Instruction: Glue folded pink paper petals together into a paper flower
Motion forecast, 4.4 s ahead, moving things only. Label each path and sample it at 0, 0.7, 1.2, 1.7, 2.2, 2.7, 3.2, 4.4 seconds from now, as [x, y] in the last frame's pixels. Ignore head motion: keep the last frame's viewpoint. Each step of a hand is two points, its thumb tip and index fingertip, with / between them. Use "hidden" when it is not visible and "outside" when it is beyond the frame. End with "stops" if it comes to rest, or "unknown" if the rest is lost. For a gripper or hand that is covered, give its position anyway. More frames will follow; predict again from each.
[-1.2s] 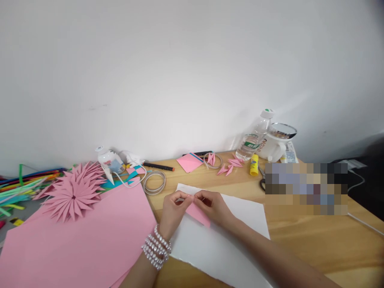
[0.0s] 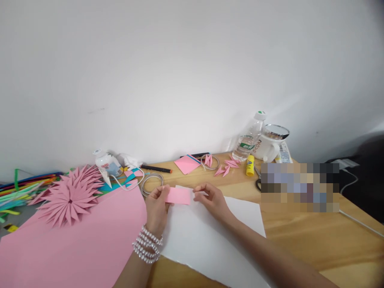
small pink paper square: [179, 196] [183, 193] [186, 191] [194, 200] [184, 195] [188, 194] [187, 188] [189, 185]
left hand: [182, 184]/[180, 189] [200, 195]/[193, 183] [201, 195]/[194, 183] [207, 204]/[205, 191] [195, 191]/[197, 191] [195, 190]/[200, 186] [200, 192]/[197, 183] [200, 192]/[196, 185]
right hand: [208, 194]/[208, 193] [205, 196]/[201, 189] [211, 186]/[205, 189] [214, 182]/[214, 191] [209, 194]/[203, 196] [204, 202]/[202, 197] [207, 196]/[203, 196] [206, 195]/[208, 193]

